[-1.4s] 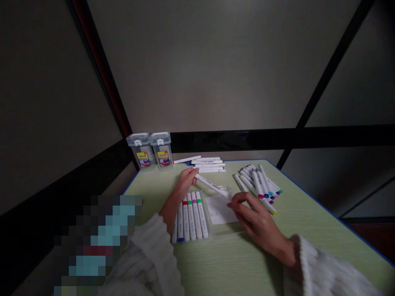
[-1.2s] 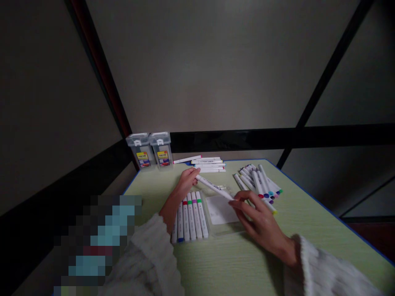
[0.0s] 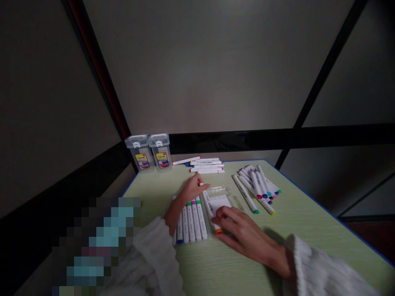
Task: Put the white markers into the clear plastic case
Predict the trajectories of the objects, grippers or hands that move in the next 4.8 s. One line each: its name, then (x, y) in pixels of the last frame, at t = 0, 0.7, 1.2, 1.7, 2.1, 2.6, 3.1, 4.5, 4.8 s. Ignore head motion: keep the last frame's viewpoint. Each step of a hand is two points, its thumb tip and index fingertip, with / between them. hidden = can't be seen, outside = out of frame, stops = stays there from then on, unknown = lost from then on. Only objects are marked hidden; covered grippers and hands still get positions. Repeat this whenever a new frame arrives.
white marker with orange ends: (210, 208) (210, 211) (208, 209) (208, 208) (207, 208) (206, 202) (214, 201) (239, 192) (239, 192)
left hand: (208, 186)/(203, 184) (209, 187)/(204, 186) (208, 187)/(204, 187) (208, 184)/(204, 183) (206, 178)/(204, 184) (199, 171)/(201, 180) (199, 169)/(200, 174) (200, 174)/(199, 177) (200, 175)/(199, 177)
right hand: (217, 235)/(212, 227) (215, 242)/(208, 227) (215, 240)/(208, 229) (217, 239)/(208, 230) (217, 239)/(207, 228) (215, 239)/(207, 227) (219, 227)/(217, 227) (242, 206)/(237, 205) (244, 206)/(240, 204)

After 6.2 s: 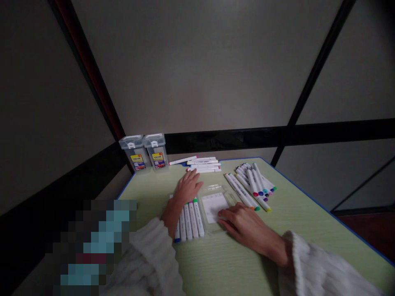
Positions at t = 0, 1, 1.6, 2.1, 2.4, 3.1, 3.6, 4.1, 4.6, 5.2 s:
white marker with pale ends: (206, 170) (206, 173) (203, 177) (206, 180) (209, 182) (207, 180) (199, 172) (212, 170) (211, 177) (210, 183)
left hand: (202, 183)/(201, 175) (203, 181)/(202, 176) (194, 183)/(195, 181) (192, 177)/(197, 179) (201, 183)/(198, 183) (198, 182)/(197, 184) (193, 176)/(192, 178) (210, 185)/(206, 180) (219, 198)/(215, 172) (224, 198)/(220, 196)
right hand: (221, 221)/(224, 227) (221, 219)/(224, 226) (220, 219)/(223, 227) (220, 218)/(221, 224) (220, 218)/(222, 225) (220, 219)/(221, 225) (221, 219)/(224, 227) (224, 216)/(217, 212) (226, 216)/(213, 206) (227, 215)/(214, 205)

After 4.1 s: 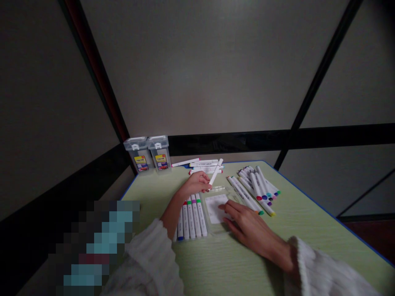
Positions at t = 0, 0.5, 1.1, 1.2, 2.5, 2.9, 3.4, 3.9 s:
white marker with pale ends: (215, 173) (214, 179) (214, 186) (214, 187) (215, 193) (214, 194) (213, 195) (213, 200)
left hand: (212, 188)/(209, 182) (222, 201)/(218, 175) (227, 201)/(223, 199) (227, 201)/(223, 198) (212, 176)/(210, 180) (212, 176)/(210, 177) (212, 176)/(206, 181) (215, 177)/(205, 185)
right hand: (227, 219)/(220, 215) (230, 220)/(217, 208) (230, 218)/(217, 207) (230, 218)/(218, 209) (228, 221)/(219, 218) (228, 220)/(215, 214) (225, 220)/(215, 216) (223, 225)/(215, 224)

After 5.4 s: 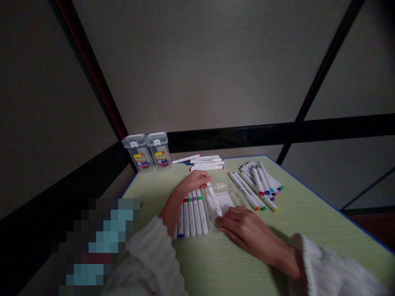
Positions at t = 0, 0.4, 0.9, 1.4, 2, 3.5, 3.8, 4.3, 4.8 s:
white marker with pale ends: (214, 200) (214, 201) (213, 203) (209, 208) stops
left hand: (213, 179)/(209, 184) (217, 179)/(209, 185) (212, 182)/(212, 188) (209, 187)/(205, 187) (208, 189)/(205, 188) (207, 192)/(205, 190) (207, 192)/(205, 191) (207, 193)/(204, 190) (207, 188)/(203, 189)
right hand: (221, 228)/(217, 228) (218, 232)/(218, 232) (218, 231)/(210, 219) (216, 231)/(209, 220) (216, 232)/(210, 223) (217, 235)/(211, 231) stops

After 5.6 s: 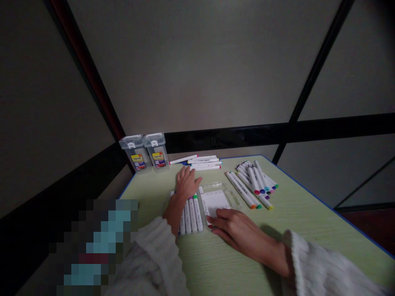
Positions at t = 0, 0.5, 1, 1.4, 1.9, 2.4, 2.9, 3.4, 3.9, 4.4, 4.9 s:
white marker with red ends: (204, 168) (205, 168) (204, 169) (205, 173) (205, 173) (202, 169) (202, 167) (202, 174) (203, 186) (204, 198) (206, 201)
left hand: (201, 178)/(196, 170) (201, 178)/(196, 169) (196, 179)/(195, 172) (192, 180)/(195, 178) (193, 178)/(195, 177) (190, 170)/(190, 169) (184, 168)/(183, 168) (186, 164)/(185, 167) (192, 167)/(192, 170) (200, 173)/(199, 177) (202, 177)/(202, 182)
right hand: (213, 228)/(206, 225) (213, 228)/(207, 225) (214, 228)/(207, 224) (214, 229)/(207, 224) (214, 229)/(206, 224) (215, 230)/(206, 224) (215, 230)/(207, 227) (215, 230)/(208, 228) (215, 230)/(207, 227) (215, 229)/(208, 230) (215, 229)/(206, 214)

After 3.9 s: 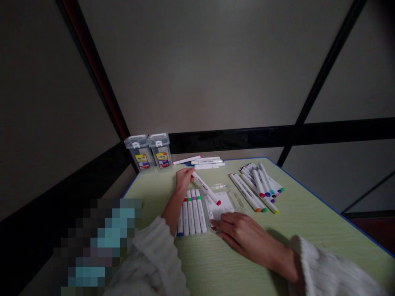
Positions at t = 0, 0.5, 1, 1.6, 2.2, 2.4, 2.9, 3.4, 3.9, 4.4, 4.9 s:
white marker with red ends: (206, 187) (207, 199) (209, 203) (210, 205) (213, 206) (213, 206) (213, 206) (213, 207) (213, 207) (214, 206) (215, 211)
left hand: (196, 168)/(196, 171) (203, 174)/(202, 178) (205, 178)/(206, 183) (209, 180)/(207, 187) (211, 180)/(208, 188) (211, 180)/(207, 188) (210, 180)/(207, 189) (211, 180)/(207, 189) (211, 180)/(207, 189) (211, 179)/(208, 189) (214, 182)/(209, 190)
right hand: (219, 232)/(211, 229) (219, 231)/(212, 231) (219, 231)/(210, 216) (220, 231)/(210, 220) (220, 231)/(214, 223) (221, 231)/(214, 223) (219, 232)/(213, 224) (218, 230)/(211, 226) (217, 233)/(213, 230) (218, 232)/(212, 227) (218, 236)/(214, 232)

